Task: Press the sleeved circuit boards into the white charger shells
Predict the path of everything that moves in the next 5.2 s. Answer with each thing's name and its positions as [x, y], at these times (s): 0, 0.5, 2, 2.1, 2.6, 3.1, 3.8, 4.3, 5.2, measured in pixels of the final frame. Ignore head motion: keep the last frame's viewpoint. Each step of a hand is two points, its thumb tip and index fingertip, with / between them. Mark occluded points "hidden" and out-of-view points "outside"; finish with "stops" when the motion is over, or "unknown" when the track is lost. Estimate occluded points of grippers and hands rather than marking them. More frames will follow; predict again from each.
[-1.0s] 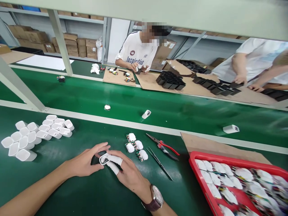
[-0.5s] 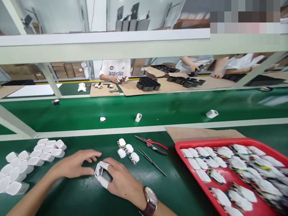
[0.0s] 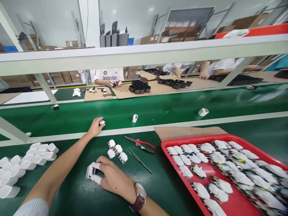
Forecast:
white charger shell: [90, 172] [88, 170] [77, 177] [76, 177] [75, 174] [82, 179] [86, 175] [76, 169] [61, 173]
white-sleeved circuit board: hidden [96, 166] [79, 174] [78, 174] [79, 171] [90, 178] [94, 174] [83, 169] [78, 171]
white-sleeved circuit board: [102, 122] [92, 152] stops
metal tweezers: [140, 161] [140, 161] [90, 184] [90, 184] [127, 167] [139, 163] stops
left hand: [105, 124]/[105, 119] [90, 178]/[92, 158] [86, 181]/[83, 163] [86, 181]/[83, 164] [83, 172]/[83, 163] [84, 143]/[86, 134] [89, 176]/[91, 156] [82, 175]/[83, 161] [82, 176]/[85, 164]
right hand: [93, 177]/[92, 174] [99, 170]/[96, 172] [94, 188]/[86, 183] [93, 188]/[86, 182] [128, 172]/[123, 165] [98, 197]/[94, 169] [97, 180]/[94, 172] [93, 171]/[83, 163] [89, 175]/[77, 166]

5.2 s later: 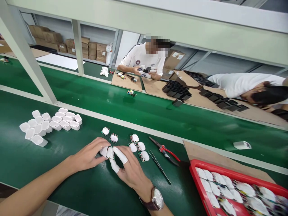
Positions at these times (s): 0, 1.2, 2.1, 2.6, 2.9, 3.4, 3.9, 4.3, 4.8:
white charger shell: [105, 152] [130, 157] [136, 108] stops
white charger shell: [78, 119] [78, 119] [77, 118] [108, 146] [106, 145] [107, 149] [107, 149] [108, 149] [113, 150]
white-sleeved circuit board: [110, 152] [114, 159] hidden hidden hidden hidden hidden hidden hidden
white-sleeved circuit board: [114, 138] [114, 138] [114, 144] [115, 146] [118, 147] [116, 151] [112, 151] [112, 151] [109, 152]
left hand: [106, 156]/[112, 146] [109, 161]/[110, 166] [86, 119]/[78, 118] [107, 156]/[110, 141] [106, 151]/[109, 136] [108, 159]/[109, 146] [108, 156]/[111, 144] [108, 156]/[111, 144] [108, 158]/[114, 151]
right hand: [115, 159]/[112, 148] [125, 154]/[123, 144] [115, 150]/[117, 150] [119, 151]/[116, 149] [121, 151]/[121, 143] [120, 156]/[118, 147] [117, 157]/[114, 150] [116, 157]/[113, 150] [110, 160]/[109, 152]

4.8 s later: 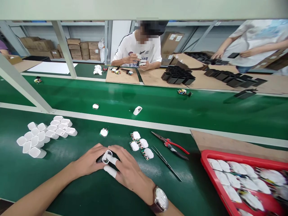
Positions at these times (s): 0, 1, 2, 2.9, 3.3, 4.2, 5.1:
white charger shell: [107, 157] [102, 107] [205, 121] stops
white charger shell: [71, 131] [71, 131] [71, 132] [103, 150] [102, 151] [106, 157] [105, 156]
white-sleeved circuit board: [104, 133] [104, 133] [114, 142] [112, 153] [109, 154] [108, 157] [108, 156]
left hand: [108, 163]/[113, 155] [96, 109]/[95, 112] [78, 132]/[74, 128] [103, 157]/[106, 140] [105, 157]/[107, 141] [106, 162]/[107, 147] [104, 161]/[107, 153]
right hand: [108, 166]/[107, 158] [117, 155]/[114, 152] [115, 150]/[115, 147] [119, 156]/[115, 148] [116, 160]/[111, 152] [110, 161]/[107, 154] [112, 161]/[107, 157]

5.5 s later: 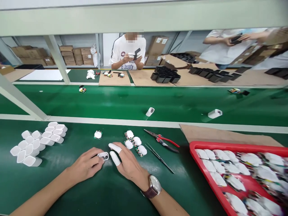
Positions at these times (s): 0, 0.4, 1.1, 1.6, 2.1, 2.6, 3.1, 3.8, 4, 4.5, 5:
white charger shell: [103, 156] [94, 123] [183, 112] stops
white charger shell: [57, 139] [57, 139] [52, 142] [94, 151] [96, 153] [98, 153] [96, 153] [97, 153] [98, 154] [99, 161] [98, 162]
white-sleeved circuit board: [98, 134] [98, 134] [106, 149] [107, 150] [109, 149] [104, 154] [104, 154] [104, 155] [103, 155] [105, 160] [105, 160]
left hand: [101, 160]/[102, 164] [93, 123]/[90, 124] [60, 143]/[58, 142] [102, 154]/[97, 146] [94, 156]/[102, 143] [99, 159]/[102, 142] [99, 159]/[102, 141] [101, 160]/[103, 143] [101, 162]/[104, 147] [103, 167]/[105, 147] [102, 168]/[106, 147]
right hand: [113, 154]/[109, 145] [109, 152]/[106, 143] [109, 156]/[105, 148] [112, 154]/[106, 146] [113, 153]/[108, 145] [112, 161]/[105, 152] [111, 160]/[104, 154] [109, 161]/[104, 152] [106, 165]/[104, 160] [106, 167]/[98, 162] [108, 167]/[99, 164]

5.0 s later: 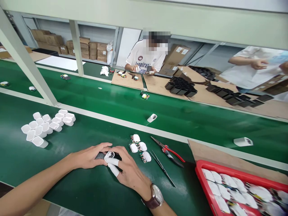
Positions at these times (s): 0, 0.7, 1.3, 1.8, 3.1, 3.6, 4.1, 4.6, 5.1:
white charger shell: [109, 156] [121, 156] [111, 102] [125, 104] stops
white charger shell: [68, 121] [68, 121] [68, 121] [69, 121] [106, 146] [109, 147] [108, 147] [111, 148] [114, 147]
white-sleeved circuit board: [134, 148] [134, 148] [134, 148] [133, 146] [120, 148] [114, 150] [112, 150] stops
left hand: [106, 163]/[112, 144] [107, 158]/[114, 158] [100, 106]/[99, 108] [72, 121]/[68, 121] [104, 158]/[110, 137] [107, 154]/[111, 137] [107, 153]/[111, 137] [107, 157]/[113, 141] [106, 156]/[110, 158]
right hand: [112, 163]/[105, 158] [110, 163]/[111, 149] [122, 152]/[119, 144] [134, 150]/[133, 151] [122, 155]/[119, 146] [118, 157]/[115, 146] [118, 157]/[114, 148] [115, 159]/[112, 149] [115, 158]/[109, 152]

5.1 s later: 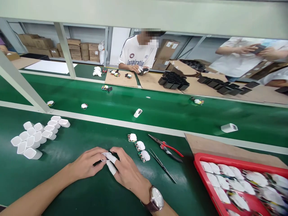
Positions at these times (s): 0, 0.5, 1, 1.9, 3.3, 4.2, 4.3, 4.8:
white charger shell: [106, 156] [126, 164] [113, 108] [159, 118] stops
white charger shell: [64, 123] [64, 123] [64, 123] [64, 123] [99, 153] [102, 155] [102, 155] [102, 159]
white-sleeved circuit board: [84, 106] [84, 106] [95, 115] [113, 130] [115, 152] [108, 158] [107, 157] [105, 159]
white-sleeved circuit board: [50, 103] [50, 103] [50, 103] [109, 129] [104, 136] stops
left hand: [104, 161]/[108, 163] [105, 159]/[105, 163] [107, 113]/[107, 106] [110, 135]/[110, 129] [102, 159]/[103, 143] [103, 159]/[108, 148] [103, 159]/[108, 149] [103, 163]/[109, 152]
right hand: [112, 162]/[106, 157] [120, 153]/[115, 146] [120, 152]/[116, 146] [122, 150]/[119, 141] [119, 156]/[115, 147] [114, 163]/[108, 158] [115, 164]/[109, 161] [110, 165]/[107, 156]

